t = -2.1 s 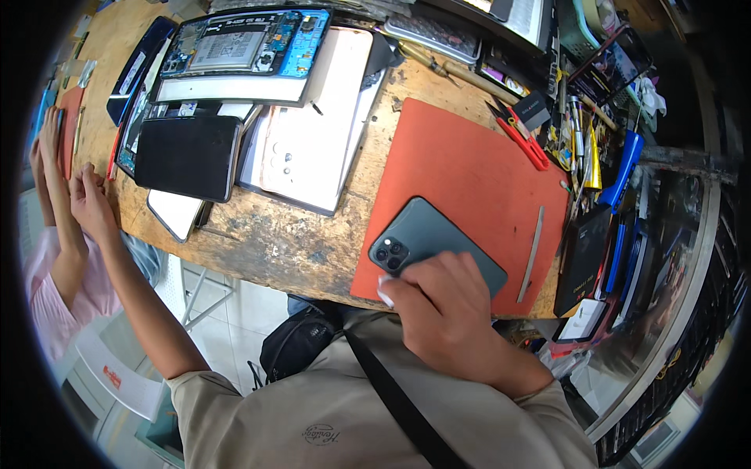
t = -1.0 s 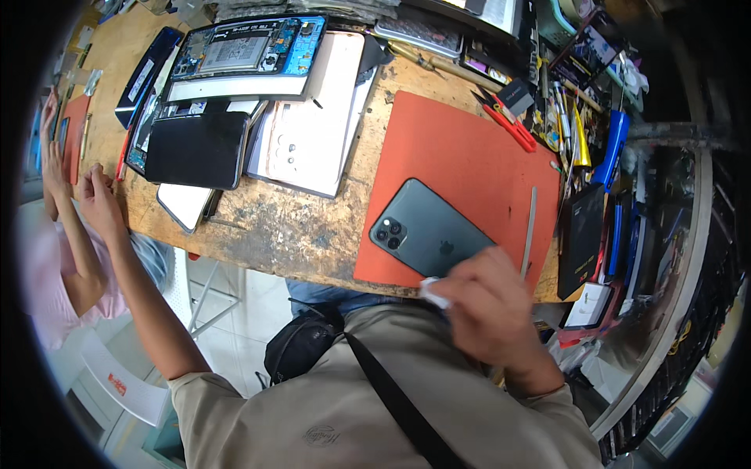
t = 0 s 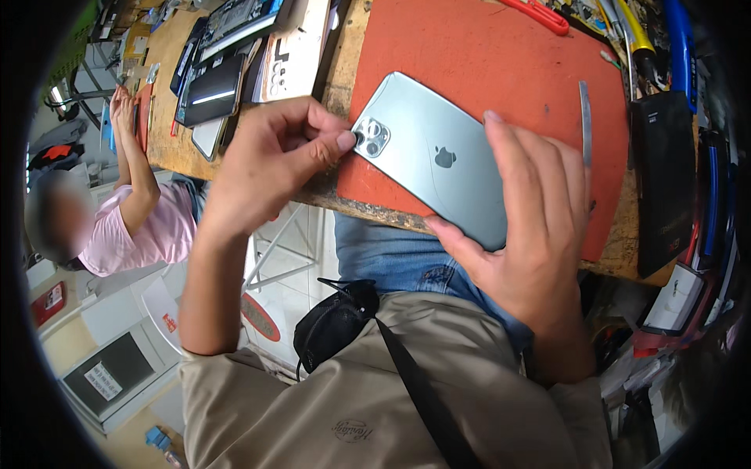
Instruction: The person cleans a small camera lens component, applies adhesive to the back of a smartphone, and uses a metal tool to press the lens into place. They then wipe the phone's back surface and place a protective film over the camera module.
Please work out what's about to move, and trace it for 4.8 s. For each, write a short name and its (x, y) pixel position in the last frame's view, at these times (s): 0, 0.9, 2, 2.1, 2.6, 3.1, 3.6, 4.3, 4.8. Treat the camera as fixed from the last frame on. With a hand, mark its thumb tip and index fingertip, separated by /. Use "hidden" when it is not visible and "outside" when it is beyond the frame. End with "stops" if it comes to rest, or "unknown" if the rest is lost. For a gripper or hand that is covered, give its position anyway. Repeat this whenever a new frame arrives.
dark green iPhone: (439, 158) (439, 161) (435, 169) (436, 169) (433, 165) (448, 163) (449, 56) (462, 54) (463, 57)
left hand: (351, 135)/(346, 138) (352, 143)/(343, 145) (352, 150)/(338, 149) (352, 146)/(340, 150) (350, 121)/(340, 142) (323, 129)/(343, 126) outside (417, 11)/outside (417, 17)/outside
right hand: (461, 222)/(494, 120) (460, 228)/(486, 125) (452, 220)/(481, 138) (451, 219)/(480, 138) (450, 225)/(477, 132) (462, 219)/(501, 133) (421, 53)/outside (438, 7)/outside (444, 19)/outside

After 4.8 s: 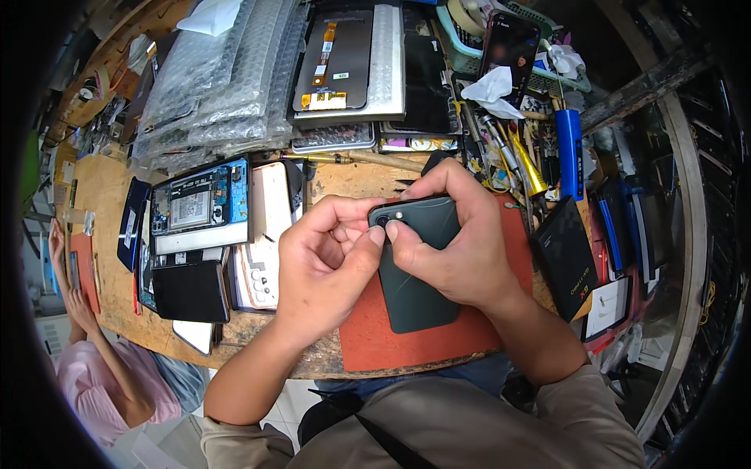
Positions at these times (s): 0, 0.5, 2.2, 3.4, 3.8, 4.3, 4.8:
dark green iPhone: (417, 265) (417, 265) (416, 266) (371, 280) (394, 307) (409, 288) (425, 316)
flat black screen protector package: (566, 258) (566, 258) (566, 258) (566, 258) (560, 261) (607, 237) (640, 228)
left hand: (377, 235)/(381, 206) (373, 231)/(381, 206) (370, 233)/(379, 206) (329, 192)/(335, 184) (306, 272)/(312, 256) (334, 278)/(328, 239) (362, 311)/(359, 276)

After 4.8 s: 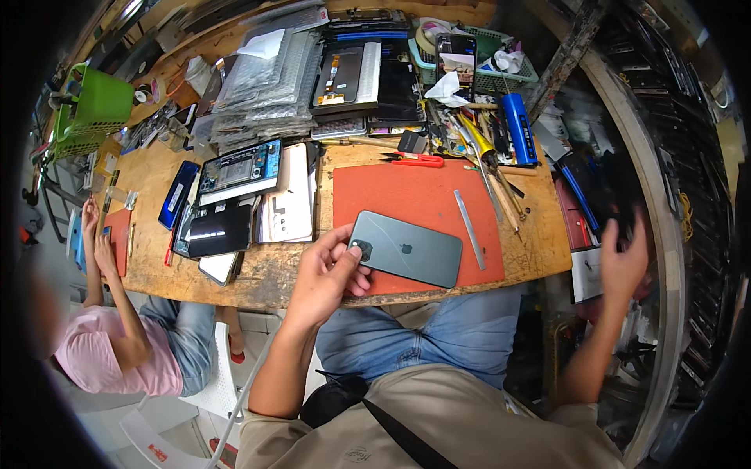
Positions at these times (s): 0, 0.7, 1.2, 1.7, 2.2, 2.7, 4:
flat black screen protector package: (617, 193) (573, 179) (587, 198) stops
small black box: (412, 142) (412, 142) (412, 142) (412, 142) (415, 141) (411, 218) (368, 248)
left hand: (357, 249)/(358, 229) (351, 246)/(350, 223) (352, 248)/(352, 228) (356, 252)/(353, 225) (373, 249)/(375, 227) (348, 265)/(347, 245) (356, 292)/(361, 275)
right hand: (613, 221)/(634, 205) (565, 211)/(565, 178) (638, 220)/(647, 216) (645, 243)/(653, 226) (420, 141)/(419, 128) (421, 222)/(413, 204) (376, 253)/(364, 244)

